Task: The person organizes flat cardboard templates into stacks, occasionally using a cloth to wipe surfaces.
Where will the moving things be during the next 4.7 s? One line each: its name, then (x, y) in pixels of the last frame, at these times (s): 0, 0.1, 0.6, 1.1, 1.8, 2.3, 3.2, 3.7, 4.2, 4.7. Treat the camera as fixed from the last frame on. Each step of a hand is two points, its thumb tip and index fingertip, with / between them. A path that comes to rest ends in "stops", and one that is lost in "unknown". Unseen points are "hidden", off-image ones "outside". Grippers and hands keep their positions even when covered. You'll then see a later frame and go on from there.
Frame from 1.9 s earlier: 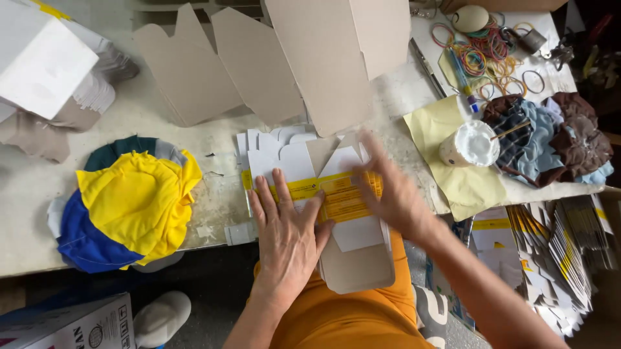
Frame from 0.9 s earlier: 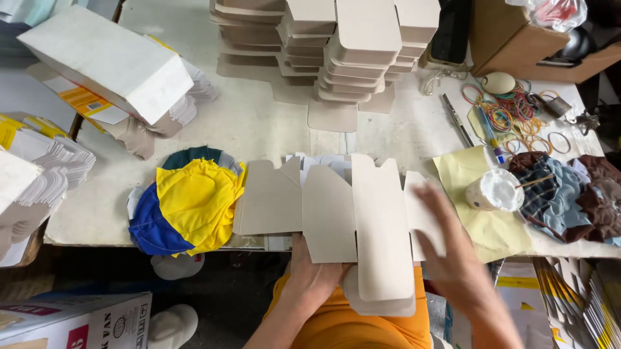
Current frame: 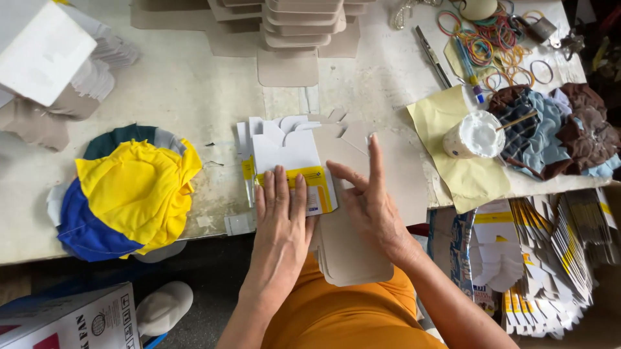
yellow, blue and green cloth: (126, 194) (126, 194) (126, 194) (126, 194) (126, 194) (126, 194) (126, 194) (126, 194) (126, 194) (257, 163)
cardboard box template with yellow print: (335, 194) (335, 195) (337, 194) (343, 196) (334, 194) (334, 194) (335, 196) (330, 196) (322, 193) (309, 189)
left hand: (316, 215)/(297, 176) (316, 216)/(299, 176) (313, 216)/(297, 178) (313, 222)/(300, 184) (321, 218)/(301, 178) (323, 218)/(302, 178) (321, 215)/(300, 178) (320, 216)/(299, 178) (258, 198)/(242, 155) (273, 179)/(283, 142)
right hand: (349, 192)/(381, 139) (342, 198)/(373, 141) (343, 207)/(365, 146) (507, 148)/(489, 129) (346, 189)/(334, 180) (352, 182)/(329, 173) (415, 205)/(407, 186) (358, 198)/(397, 124) (341, 192)/(345, 150) (336, 194)/(343, 150)

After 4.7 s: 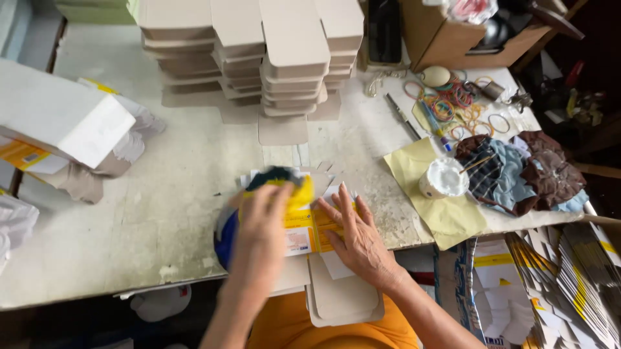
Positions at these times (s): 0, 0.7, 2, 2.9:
yellow, blue and green cloth: (260, 208) hidden (155, 188) (155, 188)
cardboard box template with yellow print: (272, 27) (272, 27) (251, 10) (299, 216)
right hand: (329, 232)/(331, 191) (329, 227)/(334, 192) (295, 66)/outside (317, 238)/(334, 183)

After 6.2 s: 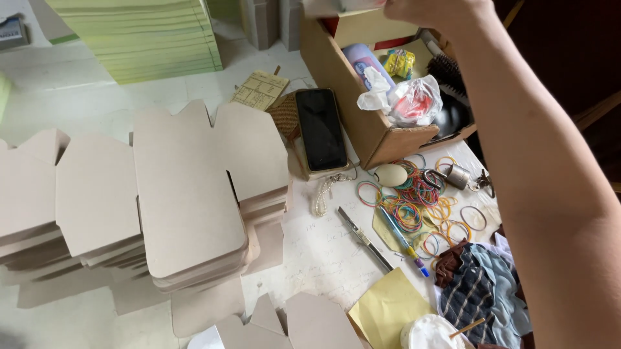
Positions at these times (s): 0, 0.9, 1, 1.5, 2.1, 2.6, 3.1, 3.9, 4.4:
cardboard box template with yellow print: hidden hidden (276, 347) outside outside outside outside outside outside

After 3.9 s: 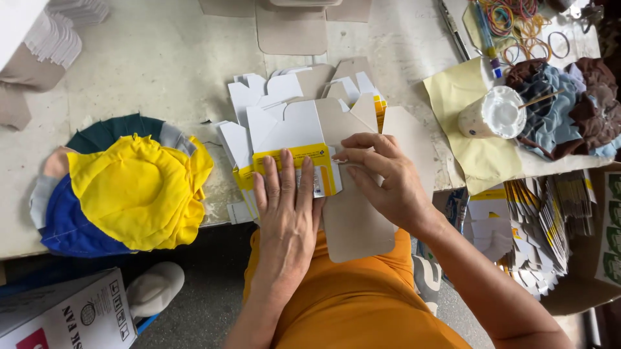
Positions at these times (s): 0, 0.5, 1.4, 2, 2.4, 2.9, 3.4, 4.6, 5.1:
yellow, blue and green cloth: (124, 186) (124, 186) (124, 186) (124, 186) (176, 156) (271, 212) (129, 188) stops
cardboard box template with yellow print: (338, 174) (334, 174) (342, 178) (323, 172) (327, 174) (327, 174) (318, 172) (319, 159) (319, 159)
left hand: (323, 198)/(305, 160) (326, 199)/(307, 161) (322, 197)/(302, 159) (283, 195)/(274, 160) (214, 162)/(207, 128) (324, 235)/(329, 210) (267, 178)/(210, 129) (334, 174)/(322, 133) (334, 176)/(321, 136)
right hand: (352, 171)/(339, 156) (350, 157)/(337, 146) (457, 162)/(508, 101) (336, 168)/(345, 119) (350, 167)/(383, 114) (341, 161)/(374, 108) (338, 164)/(401, 100) outside outside

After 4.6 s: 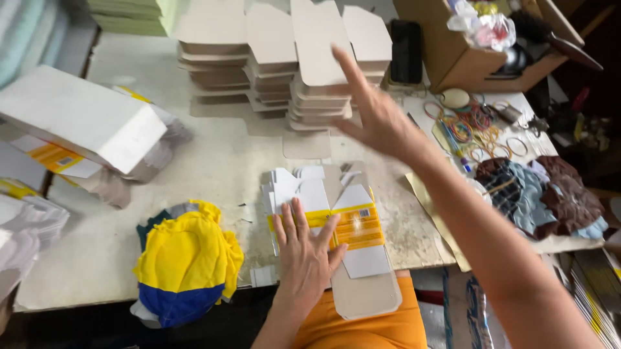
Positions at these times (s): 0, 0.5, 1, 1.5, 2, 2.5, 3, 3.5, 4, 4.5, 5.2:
cardboard box template with yellow print: (296, 37) (292, 44) (305, 81) (318, 230) (323, 231) (338, 234) (336, 234) (338, 235) (341, 236) (339, 234) (350, 232)
left hand: (344, 243)/(332, 211) (344, 246)/(333, 214) (342, 249)/(330, 216) (323, 253)/(321, 251) (283, 266)/(283, 258) (329, 254)/(313, 220) stops
right hand: (332, 129)/(339, 51) (328, 91)/(304, 23) (347, 77)/(341, 65) (351, 242)/(361, 192) (328, 247)/(345, 199) (350, 219)/(337, 213) (360, 241)/(341, 232) (365, 247)/(337, 235) (377, 262)/(353, 252) (363, 226)/(332, 215) (435, 227)/(468, 173)

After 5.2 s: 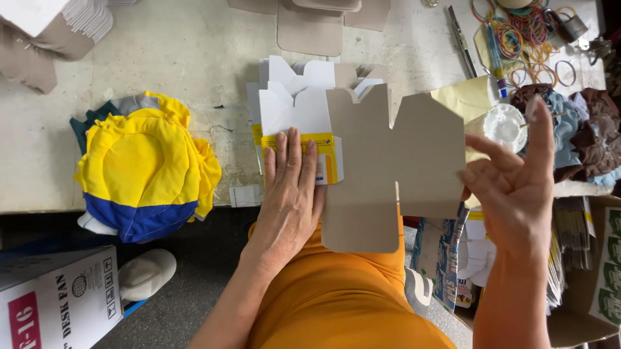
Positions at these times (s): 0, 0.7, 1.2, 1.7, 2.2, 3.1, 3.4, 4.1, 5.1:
yellow, blue and green cloth: (146, 168) (146, 168) (146, 168) (146, 168) (144, 152) (275, 187) (181, 111) (130, 135) (130, 135)
cardboard box template with yellow print: (354, 165) (330, 164) (330, 164) (330, 164) (330, 164) (330, 164) (330, 164) (330, 164) hidden
cardboard box template with yellow print: hidden hidden hidden hidden hidden outside outside outside (309, 165)
left hand: (323, 188)/(306, 142) (321, 206)/(333, 169) (320, 200)/(332, 163) (316, 194)/(332, 157) (159, 169)/(141, 138) (266, 221)/(282, 204) (187, 150)/(199, 124) (336, 182)/(333, 140) (317, 189)/(314, 178)
right hand: (466, 173)/(530, 106) outside outside (352, 175)/(357, 130) (349, 173)/(362, 127) (346, 176)/(365, 126) (344, 171)/(366, 123) outside (332, 186)/(351, 130)

